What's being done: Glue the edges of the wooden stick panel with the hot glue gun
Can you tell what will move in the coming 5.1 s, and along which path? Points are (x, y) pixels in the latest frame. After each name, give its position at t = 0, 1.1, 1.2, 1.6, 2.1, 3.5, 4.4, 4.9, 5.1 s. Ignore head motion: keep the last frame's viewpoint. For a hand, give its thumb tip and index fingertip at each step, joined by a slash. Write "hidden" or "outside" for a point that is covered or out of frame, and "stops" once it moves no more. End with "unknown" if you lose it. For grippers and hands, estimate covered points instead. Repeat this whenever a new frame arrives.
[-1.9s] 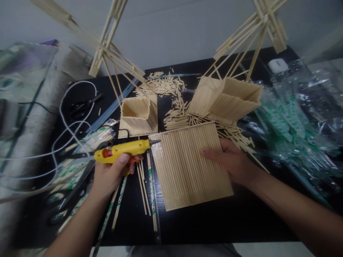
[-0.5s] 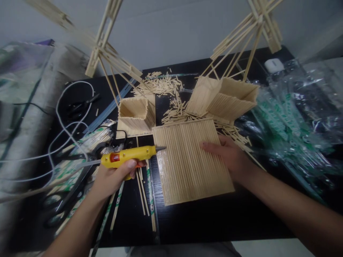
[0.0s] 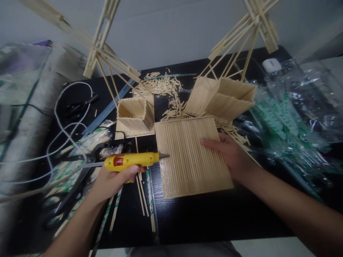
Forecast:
yellow hot glue gun: (132, 161) (136, 170) (136, 170) (138, 165) (133, 160) (129, 160) (126, 156) (133, 168) (134, 172)
flat wooden stick panel: (193, 157) (195, 147) (195, 147) (194, 146) (193, 147) (191, 150) (191, 159) (194, 155) (194, 155)
left hand: (139, 165)/(143, 169) (142, 175)/(142, 182) (144, 176)/(139, 183) (145, 169)/(138, 179) (141, 164)/(142, 169) (136, 161)/(134, 167) (134, 159)/(136, 164) (142, 174)/(143, 178) (142, 178)/(140, 182)
right hand: (196, 142)/(201, 145) (199, 132)/(198, 134) (199, 132)/(200, 136) (199, 132)/(200, 137) (198, 135)/(200, 139) (196, 140)/(197, 147) (193, 146)/(199, 151) (196, 138)/(199, 141) (196, 138)/(200, 142)

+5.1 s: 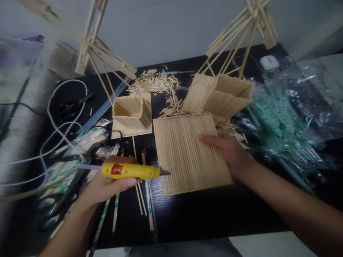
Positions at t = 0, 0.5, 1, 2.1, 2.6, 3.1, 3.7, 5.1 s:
yellow hot glue gun: (131, 171) (122, 154) (117, 150) (132, 164) (134, 170) (133, 170) (132, 169) (114, 147)
flat wooden stick panel: (191, 153) (187, 158) (187, 164) (193, 153) (193, 148) (193, 148) (193, 147) (181, 149)
left hand: (139, 178)/(138, 182) (132, 156)/(135, 159) (124, 152)/(133, 156) (140, 171)/(144, 169) (143, 178)/(142, 182) (140, 177)/(140, 179) (141, 176)/(143, 178) (142, 162)/(137, 153)
right hand: (193, 136)/(198, 141) (190, 147)/(194, 151) (190, 153)/(195, 153) (195, 135)/(199, 139) (196, 135)/(201, 138) (196, 133)/(196, 134) (196, 132)/(194, 133) (194, 137)/(194, 142)

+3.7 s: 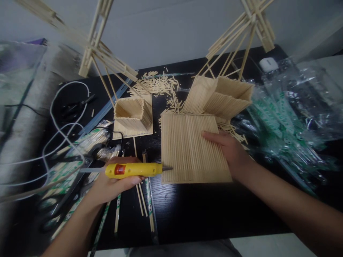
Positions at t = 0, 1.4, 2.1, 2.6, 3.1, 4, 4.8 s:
yellow hot glue gun: (133, 170) (116, 148) (113, 149) (112, 146) (104, 142) (122, 156) (124, 160)
flat wooden stick panel: (193, 148) (181, 150) (176, 161) (176, 172) (173, 142) (192, 132) (192, 135)
left hand: (142, 177)/(144, 179) (143, 163)/(138, 154) (146, 162)/(134, 154) (143, 158)/(130, 152) (136, 150)/(126, 148) (121, 163)/(136, 163) (124, 163)/(129, 169)
right hand: (196, 133)/(195, 134) (194, 138)/(195, 143) (187, 151)/(187, 154) (181, 169)/(179, 164) (220, 120)/(199, 130) (199, 125)/(200, 124) (203, 121)/(199, 121)

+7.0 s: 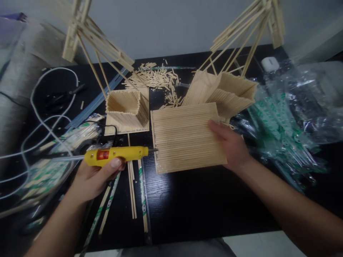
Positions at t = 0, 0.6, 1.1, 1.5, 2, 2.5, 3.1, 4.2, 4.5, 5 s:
yellow hot glue gun: (116, 155) (110, 150) (106, 146) (104, 146) (103, 144) (99, 143) (103, 146) (125, 165) (121, 159) (118, 157)
flat wooden stick panel: (188, 138) (184, 145) (183, 149) (183, 149) (183, 150) (181, 151) (182, 154) (189, 137) stops
left hand: (120, 158)/(120, 170) (112, 152)/(113, 162) (110, 148)/(119, 154) (110, 146)/(113, 157) (109, 144)/(113, 154) (102, 146)/(119, 149) (107, 148)/(122, 153) (127, 170)/(131, 179) (123, 164)/(129, 173) (121, 161)/(121, 171)
right hand: (205, 118)/(204, 127) (200, 124)/(198, 133) (197, 126)/(199, 136) (197, 126)/(198, 135) (197, 127)/(200, 137) (190, 139)/(192, 141) (191, 140)/(194, 142) (197, 127)/(198, 128) (197, 127)/(200, 128) (198, 126)/(201, 128)

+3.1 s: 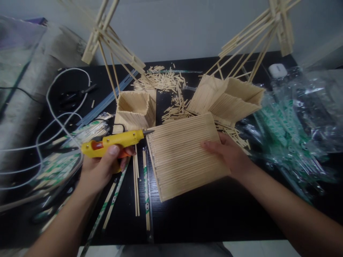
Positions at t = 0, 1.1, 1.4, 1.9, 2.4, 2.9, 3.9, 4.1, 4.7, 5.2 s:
yellow hot glue gun: (114, 143) (132, 163) (128, 157) (125, 154) (122, 150) (117, 145) (111, 143) (109, 141) (116, 143) (125, 150)
flat wooden stick panel: (188, 155) (195, 139) (194, 139) (194, 138) (191, 144) (188, 151) (187, 153) (187, 152) (187, 154) (190, 149)
left hand: (118, 145)/(130, 151) (135, 167)/(137, 177) (131, 161)/(135, 171) (128, 158)/(127, 169) (126, 152)/(122, 166) (121, 145)/(123, 160) (117, 143)/(117, 158) (115, 142)/(120, 149) (122, 144)/(132, 153) (131, 152)/(136, 165)
right hand: (198, 142)/(199, 144) (204, 129)/(204, 131) (204, 130)/(205, 131) (205, 128)/(207, 131) (200, 134)/(200, 135) (196, 141)/(199, 141) (197, 142)/(196, 142) (197, 142)/(198, 143) (197, 143)/(197, 142) (200, 137)/(200, 138)

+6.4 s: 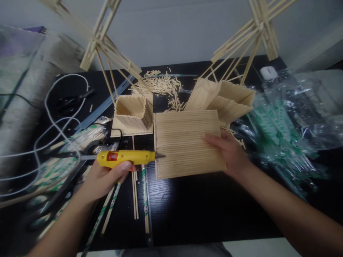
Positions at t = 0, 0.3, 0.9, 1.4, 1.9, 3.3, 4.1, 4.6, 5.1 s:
yellow hot glue gun: (126, 158) (120, 153) (110, 147) (111, 151) (116, 155) (103, 147) (101, 148) (102, 148) (107, 150)
flat wooden stick panel: (189, 143) (186, 148) (183, 155) (187, 147) (189, 144) (183, 153) (184, 154) (183, 159) (184, 158)
left hand: (130, 161)/(134, 171) (126, 154)/(131, 164) (115, 149)/(124, 155) (117, 153)/(122, 161) (119, 158)/(119, 169) (110, 148)/(113, 160) (107, 150)/(117, 155) (109, 150)/(121, 155) (112, 153)/(122, 157)
right hand: (199, 132)/(199, 135) (196, 137)/(197, 139) (194, 143)/(195, 145) (196, 137)/(198, 138) (198, 135)/(201, 137) (193, 144)/(194, 146) (194, 143)/(195, 145) (193, 148)/(194, 149) (194, 147)/(197, 148)

